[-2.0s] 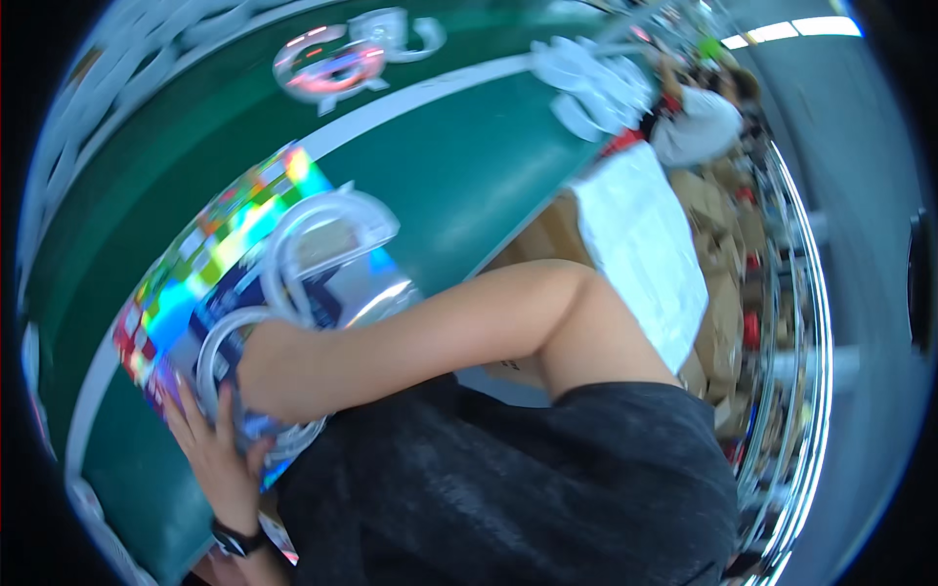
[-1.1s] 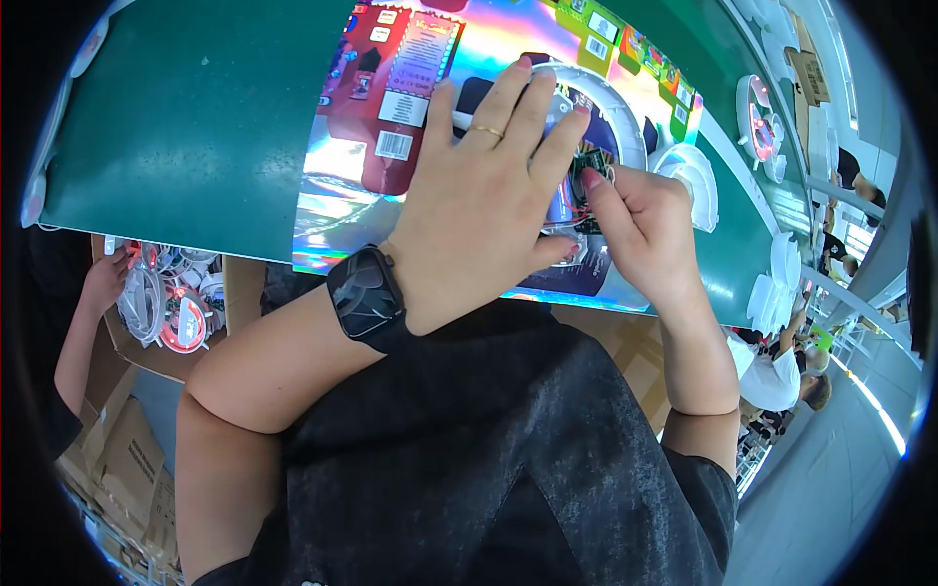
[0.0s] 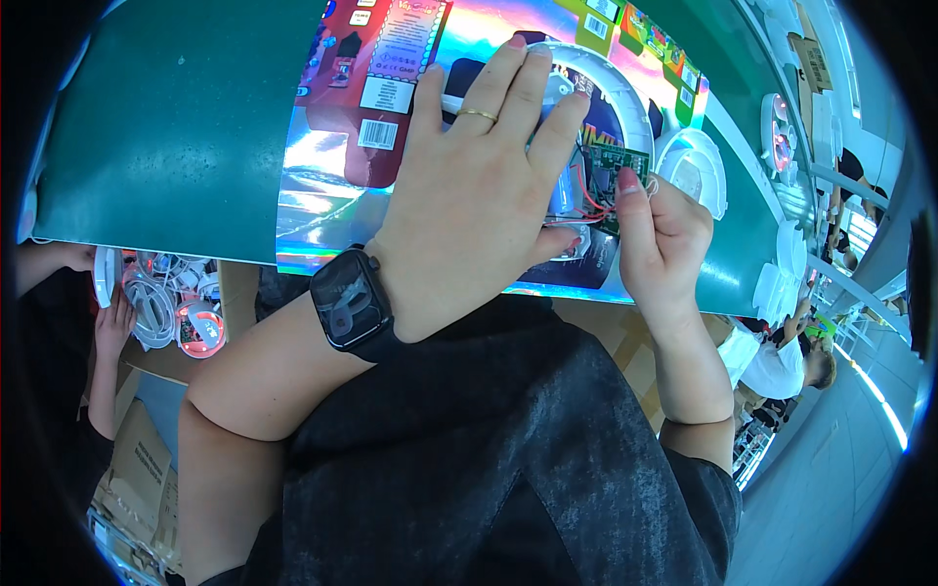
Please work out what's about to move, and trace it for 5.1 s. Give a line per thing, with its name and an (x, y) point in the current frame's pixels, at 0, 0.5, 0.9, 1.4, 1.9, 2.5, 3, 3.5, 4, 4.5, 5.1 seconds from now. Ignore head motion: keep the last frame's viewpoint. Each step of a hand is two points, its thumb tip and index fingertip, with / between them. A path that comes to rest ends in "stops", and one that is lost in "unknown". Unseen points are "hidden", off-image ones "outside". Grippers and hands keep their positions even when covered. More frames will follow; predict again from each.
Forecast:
white G-shaped lamp housing with battery: (576, 155) (573, 131) (602, 149) (589, 163) (567, 171) (569, 170) (571, 167) (579, 163) (577, 185) (570, 179) (555, 198)
small green circuit board: (614, 179) (608, 161) (611, 187) (613, 201) (588, 200) (585, 197) (580, 190) (587, 182) (578, 203) (586, 204) (577, 230)
right hand: (618, 174)/(630, 220) (606, 165)/(626, 208) (617, 193)/(638, 229) (603, 210)/(625, 233) (592, 216)/(616, 233) (593, 217)/(616, 229) (585, 208)/(607, 218) (595, 202)/(613, 212) (602, 246)/(611, 230) (605, 229)/(623, 207) (610, 269)/(612, 243)

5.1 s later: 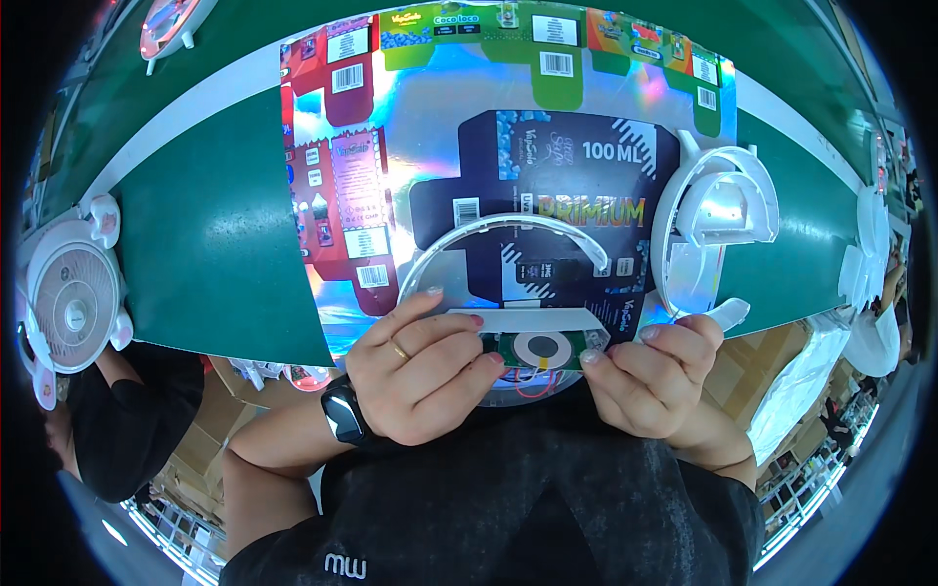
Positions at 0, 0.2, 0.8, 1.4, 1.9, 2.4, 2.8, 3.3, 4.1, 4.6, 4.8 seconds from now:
white G-shaped lamp housing with battery: (509, 311) (506, 305) (505, 305) (490, 285) (321, 220) (197, 260) (204, 413) hidden hidden hidden hidden
white lamp front frame with unlit display: (712, 227) (712, 227) (712, 227) (712, 227) (581, 243) (419, 302) (130, 359) hidden hidden hidden hidden
small green circuit board: (539, 349) (539, 340) (536, 332) (525, 307) (331, 213) (219, 360) (191, 415) hidden hidden hidden hidden
G-shaped lamp housing with red LEDs: outside outside outside outside outside outside outside outside hidden (699, 196) (713, 202)
white lamp front frame with clock display: hidden hidden outside outside outside outside hidden hidden hidden (723, 130) (736, 146)
G-shaped lamp housing with red LEDs: (176, 22) (176, 22) (176, 22) (176, 22) (176, 22) (176, 22) (176, 22) (176, 22) (176, 22) (176, 22) outside
left hand: (474, 367)/(490, 360) (472, 359)/(489, 346) (516, 365)/(505, 336) (491, 320)/(492, 295) (253, 253)/(233, 228) (141, 296)/(147, 285) (199, 445)/(201, 433) (182, 335)/(170, 316) (177, 433)/(148, 437) unknown
right hand: (595, 373)/(585, 359) (601, 365)/(597, 361) (580, 349)/(584, 327) (568, 328)/(576, 297) outside outside outside outside outside (744, 314)/(749, 299) (864, 149)/(846, 115)

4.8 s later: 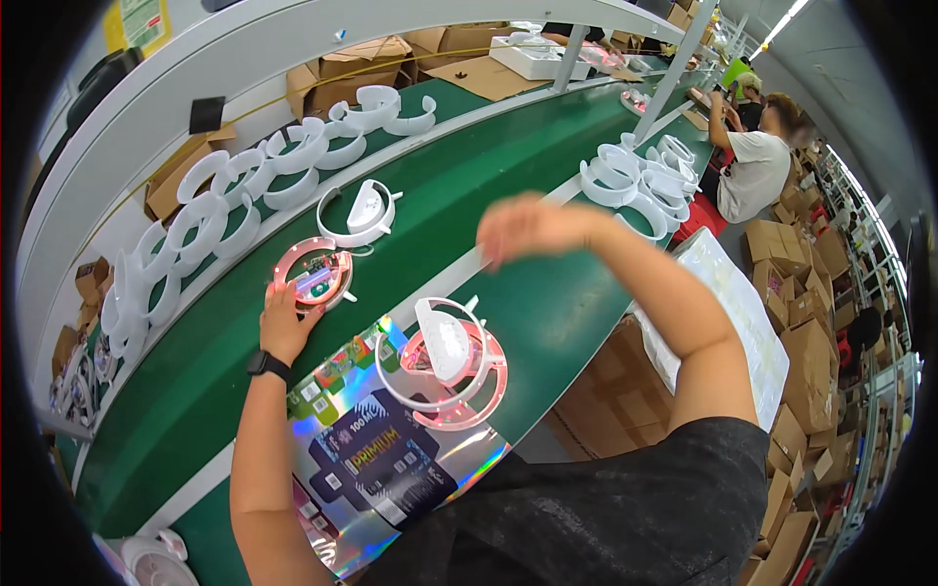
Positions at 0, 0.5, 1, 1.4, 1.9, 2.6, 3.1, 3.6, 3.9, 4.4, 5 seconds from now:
G-shaped lamp housing with red LEDs: (314, 275) (330, 276) (300, 336) (295, 476) (314, 483) (322, 478) (283, 489) (244, 520) stops
white lamp front frame with clock display: (358, 212) (358, 212) (372, 213) (331, 311) (335, 318) (330, 324) (288, 377) (325, 514) stops
G-shaped lamp housing with red LEDs: (636, 101) (636, 101) (636, 101) (636, 101) (636, 101) (636, 101) (636, 101) (636, 101) (551, 148) (496, 149) (296, 243)
white lamp front frame with clock display: hidden hidden hidden hidden hidden hidden (518, 143) (518, 143) (518, 143) (540, 141) (379, 251)
left hand: (318, 314)/(291, 284) (338, 322)/(317, 299) (299, 378)/(277, 349) (332, 499)/(273, 472) (353, 506)/(299, 486) (361, 510)/(321, 507) (330, 514)/(290, 520) (284, 542)/(246, 544) (312, 538)/(266, 533) (313, 541)/(271, 534) (295, 541)/(262, 532)
right hand: (498, 251)/(481, 249) (644, 142)/(646, 124) (642, 143)/(645, 123) (643, 142)/(650, 127) (642, 129)/(648, 117) (423, 223)/(412, 194) (346, 398)/(328, 385) (470, 198)/(468, 168) (544, 183)/(558, 162) (485, 167)/(486, 156) (364, 211)/(363, 182)

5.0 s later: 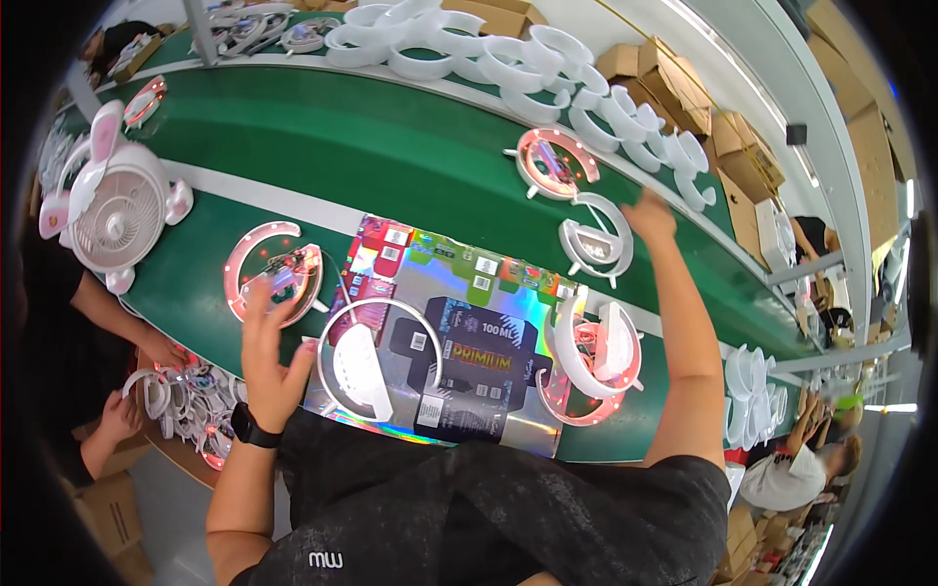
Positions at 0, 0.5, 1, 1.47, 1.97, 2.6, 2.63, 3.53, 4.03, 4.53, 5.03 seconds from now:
G-shaped lamp housing with red LEDs: (589, 372) (589, 372) (589, 372) (589, 372) (589, 372) (589, 372) (589, 372) (588, 370) (420, 374) (412, 361) (417, 370)
white lamp front frame with clock display: (595, 343) (595, 343) (595, 343) (595, 343) hidden hidden hidden (683, 318) (569, 338) (552, 353) (547, 354)
G-shaped lamp housing with red LEDs: (274, 275) (274, 275) (274, 275) (242, 278) (169, 283) (166, 283) (162, 285) (180, 287) stops
white lamp front frame with clock display: (377, 360) (377, 360) (377, 360) (357, 356) (270, 296) (283, 294) stops
G-shaped lamp housing with red LEDs: (554, 163) (578, 174) (616, 180) (552, 168) (204, 241) (200, 287) stops
white lamp front frame with clock display: (596, 237) (667, 174) (609, 164) (547, 159) (202, 226) (227, 280) stops
left hand: (309, 341)/(293, 302) (355, 343)/(343, 309) (353, 340)/(341, 306) (251, 331)/(251, 324) (193, 320)/(170, 298) (189, 313)/(160, 290) (177, 321)/(146, 300) (542, 402)/(548, 400) (411, 312)/(420, 313) (380, 315)/(408, 287) (420, 373)/(433, 345)
right hand: (621, 205)/(639, 188) (643, 150)/(655, 153) (571, 168)/(579, 165) (540, 170)/(530, 159) (242, 287)/(214, 294) (297, 321)/(259, 305) (326, 300)/(285, 278) (696, 347)/(699, 331) (626, 351)/(611, 340) (539, 385)/(550, 368) (468, 399)/(474, 389)

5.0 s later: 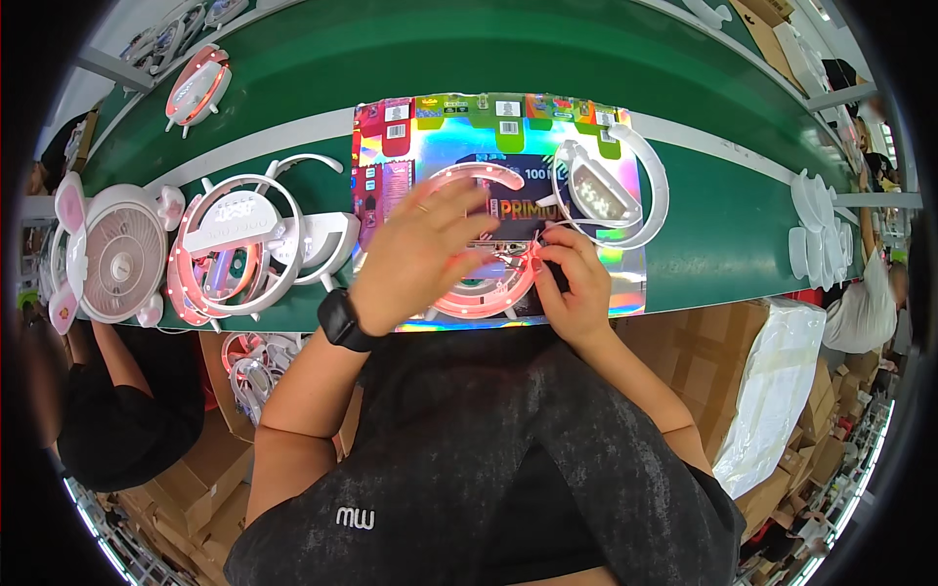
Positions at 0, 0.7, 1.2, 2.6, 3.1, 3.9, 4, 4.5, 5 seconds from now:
G-shaped lamp housing with red LEDs: (469, 246) (467, 242) (477, 243) (483, 241) (480, 245) (474, 250) (473, 251) (477, 248) (517, 229)
left hand: (474, 248)/(478, 212) (508, 277)/(513, 255) (499, 283)/(509, 271) (497, 267)/(493, 257) (494, 273)/(511, 258) (488, 276)/(505, 264) (489, 278)/(505, 266) (485, 271)/(505, 258) (511, 220)/(524, 208)
right hand: (538, 263)/(541, 249) (526, 276)/(529, 263) (522, 286)/(527, 273) (519, 274)/(523, 267) (519, 270)/(525, 270) (518, 286)/(523, 280) (516, 288)/(520, 278) (512, 303)/(516, 287) (786, 253)/(794, 251)

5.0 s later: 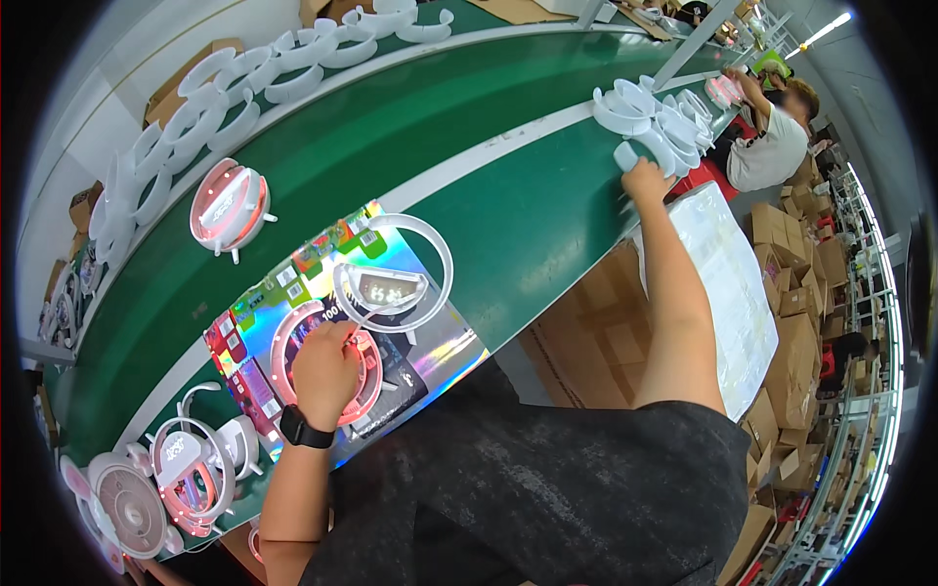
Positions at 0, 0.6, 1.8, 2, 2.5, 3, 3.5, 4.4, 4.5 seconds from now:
G-shaped lamp housing with red LEDs: (328, 363) (335, 358) (344, 385) (346, 390) (377, 387) (368, 380) (368, 387) (325, 350) (317, 356)
white lamp front frame with clock display: (393, 275) (393, 275) (393, 275) (393, 275) (393, 275) (393, 275) (393, 275) (314, 296) (306, 290)
translucent white C-shaped diffuser: (636, 158) (532, 201) (344, 390) (349, 395) (379, 392) (369, 384) (369, 391) (326, 355) (314, 361)
left hand: (347, 345)/(353, 329) (362, 344)/(362, 326) (336, 428)/(306, 401) (316, 354)/(292, 327) (332, 349)/(321, 332) (331, 346)/(316, 322) (319, 353)/(319, 351) (245, 315)/(258, 299) (229, 336)/(244, 311)
right hand: (629, 172)/(636, 163) (569, 232)/(562, 213) (418, 403)/(388, 396) (417, 380)/(403, 343) (412, 352)/(403, 329) (393, 338)/(389, 315) (398, 354)/(377, 316) (355, 351)/(333, 325) (349, 398)/(320, 382)

